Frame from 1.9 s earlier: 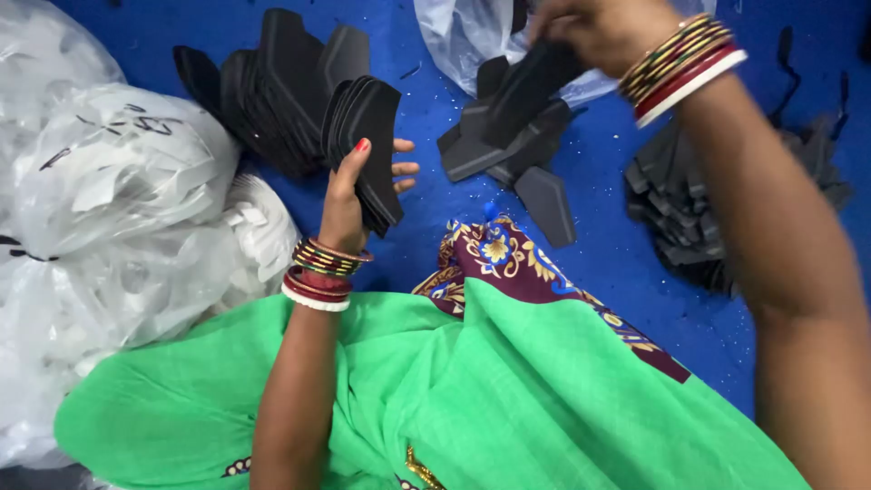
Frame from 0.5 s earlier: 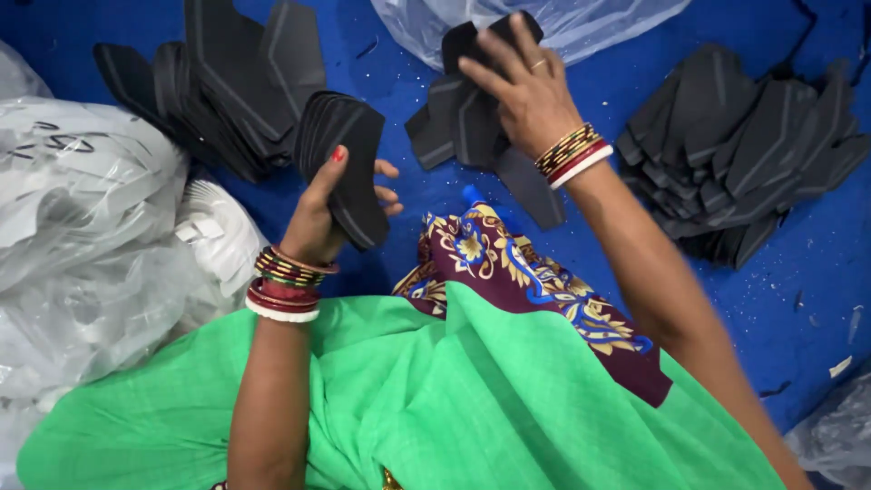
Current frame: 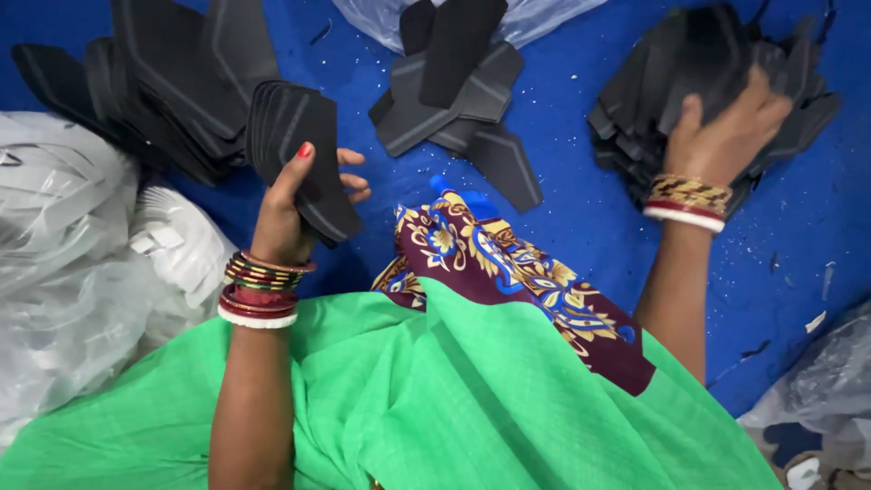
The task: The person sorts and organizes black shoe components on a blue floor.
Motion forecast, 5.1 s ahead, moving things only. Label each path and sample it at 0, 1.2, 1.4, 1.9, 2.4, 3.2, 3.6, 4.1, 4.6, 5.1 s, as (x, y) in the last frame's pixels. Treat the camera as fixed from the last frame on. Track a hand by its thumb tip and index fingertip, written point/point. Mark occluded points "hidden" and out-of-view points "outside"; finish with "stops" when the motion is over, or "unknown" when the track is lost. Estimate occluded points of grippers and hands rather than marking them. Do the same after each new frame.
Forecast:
stack of black shoe pieces: (299, 157) (289, 155) (290, 154) (284, 153) (278, 160) (280, 161) (287, 159) (291, 154) (317, 152) (308, 159)
black shoe piece: (506, 166) (518, 55) (714, 61) (720, 112) (720, 112) (720, 112) (720, 112) (720, 112) hidden hidden
black shoe piece: (415, 116) (415, 116) (415, 116) (435, 98) (415, 98) (421, 103) (455, 113) (812, 138) stops
black shoe piece: hidden hidden hidden hidden (388, 128) (388, 128) (388, 128) (388, 128) (543, 90) (721, 129)
left hand: (306, 146)/(354, 161) (293, 150)/(338, 151) (295, 148)/(337, 149) (294, 151)/(334, 150) (290, 154)/(318, 148) (292, 156)/(323, 151) (299, 154)/(328, 152) (304, 151)/(335, 151) (326, 149)/(357, 146) (319, 155)/(346, 150)
right hand: (683, 97)/(715, 72) (534, 41)/(538, 4) (721, 89)/(786, 58) (467, 73)/(479, 58) (422, 110)/(411, 62) (435, 131)/(420, 68) (458, 126)/(466, 93) (558, 107)/(555, 57) (527, 92)/(516, 71) (523, 117)/(541, 93)

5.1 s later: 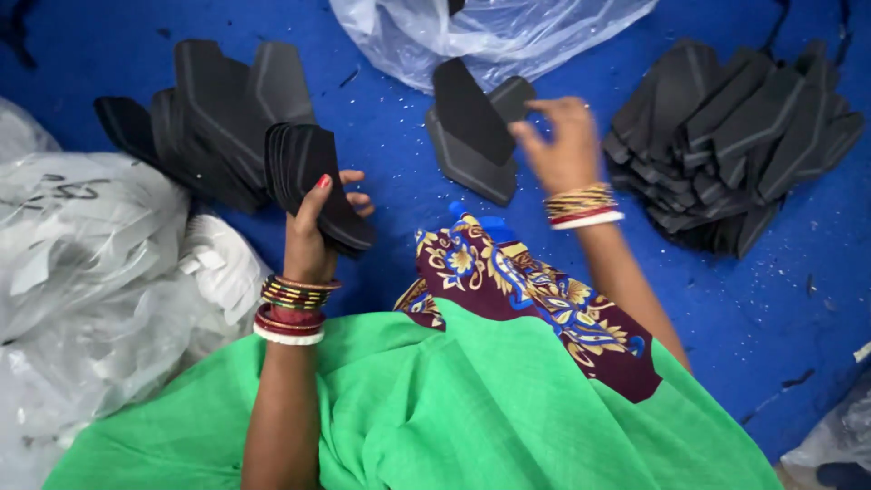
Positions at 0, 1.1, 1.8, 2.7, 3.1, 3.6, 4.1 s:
stack of black shoe pieces: (313, 184) (314, 184) (299, 189) (325, 180) (333, 197) (348, 211) (328, 202)
black shoe piece: (471, 109) (470, 133) (378, 174) hidden hidden hidden hidden
black shoe piece: (471, 163) (456, 145) (376, 188) hidden hidden hidden hidden
black shoe piece: (512, 99) (512, 99) (512, 99) (512, 99) (512, 99) (512, 99) (458, 145)
left hand: (322, 180)/(349, 174) (323, 179)/(348, 175) (291, 195)/(328, 161) (335, 205)/(342, 175) (361, 214)/(371, 187) (366, 218)/(378, 204) (319, 189)/(366, 186)
right hand: (517, 130)/(533, 107) (476, 181)/(502, 135) (393, 195)/(394, 184) (374, 197)/(370, 168) (339, 202)/(374, 104) (352, 175)/(352, 130) (481, 122)/(485, 110)

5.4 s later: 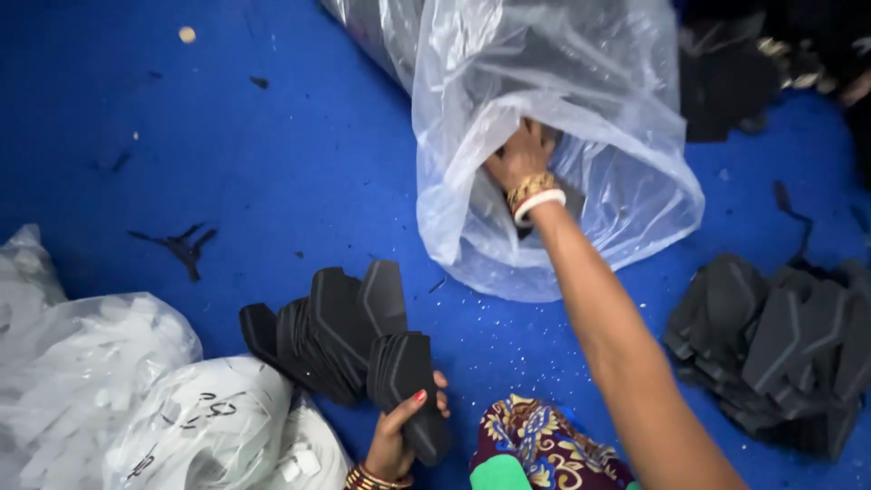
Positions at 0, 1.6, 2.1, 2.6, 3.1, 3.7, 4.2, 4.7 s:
stack of black shoe pieces: (408, 389) (395, 357) (382, 359) (378, 371) (389, 366) (393, 361) (395, 366) (401, 359)
black shoe piece: hidden (556, 389) (556, 389) (556, 389) (531, 324) (559, 308) (784, 341) (784, 341)
black shoe piece: hidden (531, 297) (531, 297) (531, 297) (531, 297) (531, 297) (521, 289) (570, 331)
left hand: (422, 393)/(440, 382) (394, 358)/(417, 343) (389, 358)/(412, 343) (381, 363)/(402, 339) (394, 365)/(419, 349) (404, 363)/(426, 349) (404, 367)/(426, 353) (412, 361)/(435, 348)
right hand: (480, 150)/(496, 116) outside unknown

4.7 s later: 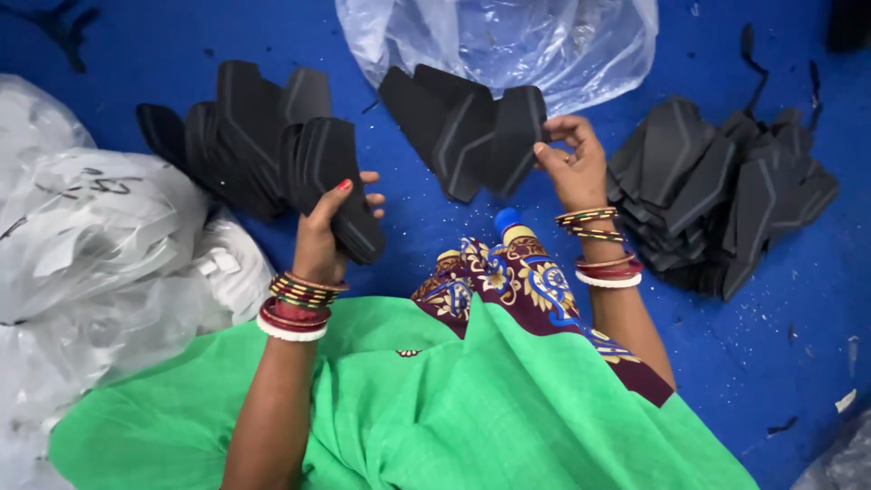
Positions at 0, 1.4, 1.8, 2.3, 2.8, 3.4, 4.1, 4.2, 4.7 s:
black shoe piece: (514, 139) (666, 142) (666, 142) (666, 142) hidden hidden hidden hidden hidden
black shoe piece: (461, 147) (459, 161) (478, 197) (622, 153) (662, 147) stops
black shoe piece: (515, 121) (515, 121) (515, 121) (515, 121) (548, 124) (727, 171) (727, 171) (727, 171) hidden
black shoe piece: (446, 88) (446, 88) (446, 88) (446, 88) (446, 88) (462, 102) (433, 133) (434, 137) (709, 164)
black shoe piece: (412, 113) (412, 113) (412, 113) (412, 113) (412, 113) (412, 113) (415, 130) (420, 134) (695, 176)
right hand: (539, 145)/(548, 127) (455, 164)/(433, 149) (494, 192)/(479, 184) (624, 149)/(639, 126) (573, 126)/(586, 125) (465, 121)/(488, 78) (429, 135)/(443, 103) (431, 141)/(453, 98) (704, 175)/(703, 151)

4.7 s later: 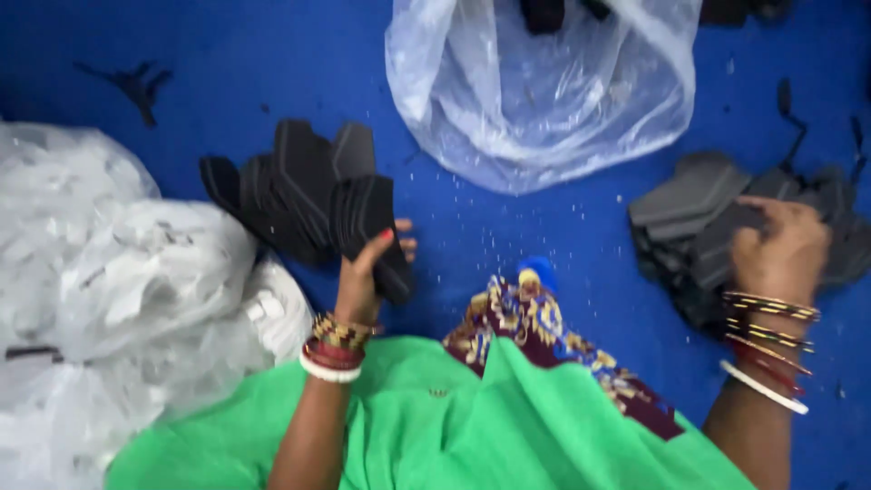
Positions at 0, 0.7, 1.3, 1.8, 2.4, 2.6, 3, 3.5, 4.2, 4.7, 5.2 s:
stack of black shoe pieces: (372, 231) (393, 260) (402, 250) (398, 248) (389, 236) (390, 244) (392, 247) (382, 246) (370, 236) (397, 223) (375, 231)
large clear plastic bag: (542, 84) outside outside outside outside outside (536, 39) (560, 114) stops
black shoe piece: hidden hidden hidden hidden hidden hidden hidden (482, 135) (482, 135) (482, 135) (453, 139)
black shoe piece: hidden hidden hidden hidden hidden hidden hidden (563, 169) (680, 166) (765, 194) (731, 247)
left hand: (386, 235)/(397, 224) (409, 262)/(397, 228) (421, 256)/(408, 223) (416, 253)/(409, 216) (407, 241)/(401, 206) (409, 250)/(401, 209) (417, 258)/(413, 207) (402, 251)/(413, 231) (379, 234)/(408, 224) (383, 222)/(420, 210) (366, 223)/(407, 213)
right hand: (734, 230)/(732, 206) outside outside (489, 37)/(492, 2) outside outside (547, 102)/(545, 67) (537, 194)/(531, 181) (700, 131)/(703, 121) (802, 180)/(821, 161) (461, 176)/(469, 116)

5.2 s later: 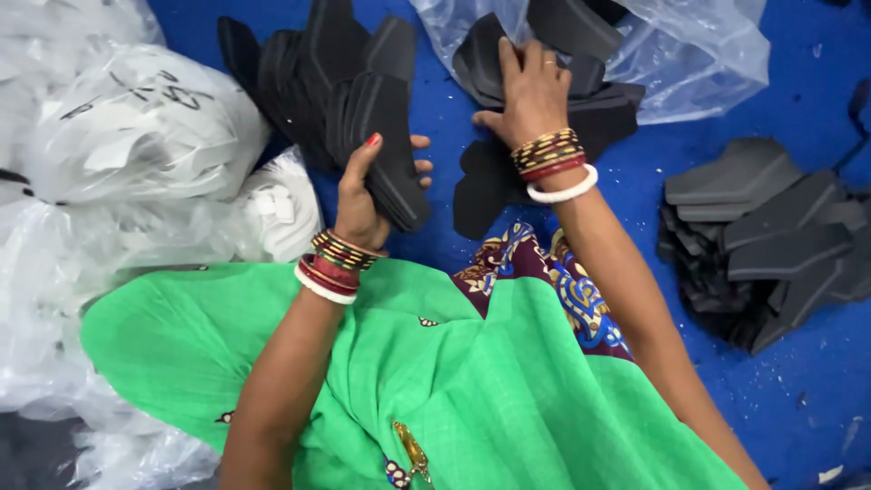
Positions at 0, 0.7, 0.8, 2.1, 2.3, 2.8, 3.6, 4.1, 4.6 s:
stack of black shoe pieces: (378, 147) (370, 139) (349, 143) (390, 173) (409, 192) (370, 151) (380, 150) (389, 148) (400, 152)
black shoe piece: (485, 65) (441, 125) (441, 125) hidden hidden hidden hidden hidden hidden
black shoe piece: (602, 122) (602, 122) (602, 122) (602, 122) (602, 122) (562, 140) (527, 160) (737, 185) (755, 198)
black shoe piece: (482, 196) (482, 196) (482, 196) (482, 196) (482, 196) (482, 196) (482, 196) (482, 196) (530, 183)
left hand: (370, 135)/(417, 137) (391, 154)/(406, 137) (366, 143)/(394, 143) (362, 156)/(417, 176) (412, 196)/(436, 187) (352, 134)/(405, 138) (353, 128)/(411, 126) (368, 132)/(421, 137) (379, 137)/(427, 141)
right hand: (482, 111)/(508, 43) (394, 200)/(386, 146) (380, 228)/(378, 168) (394, 179)/(384, 178) (427, 157)/(398, 124) (573, 200)/(554, 154) (575, 195)/(570, 185) (746, 186)/(784, 154) (528, 204)/(522, 162)

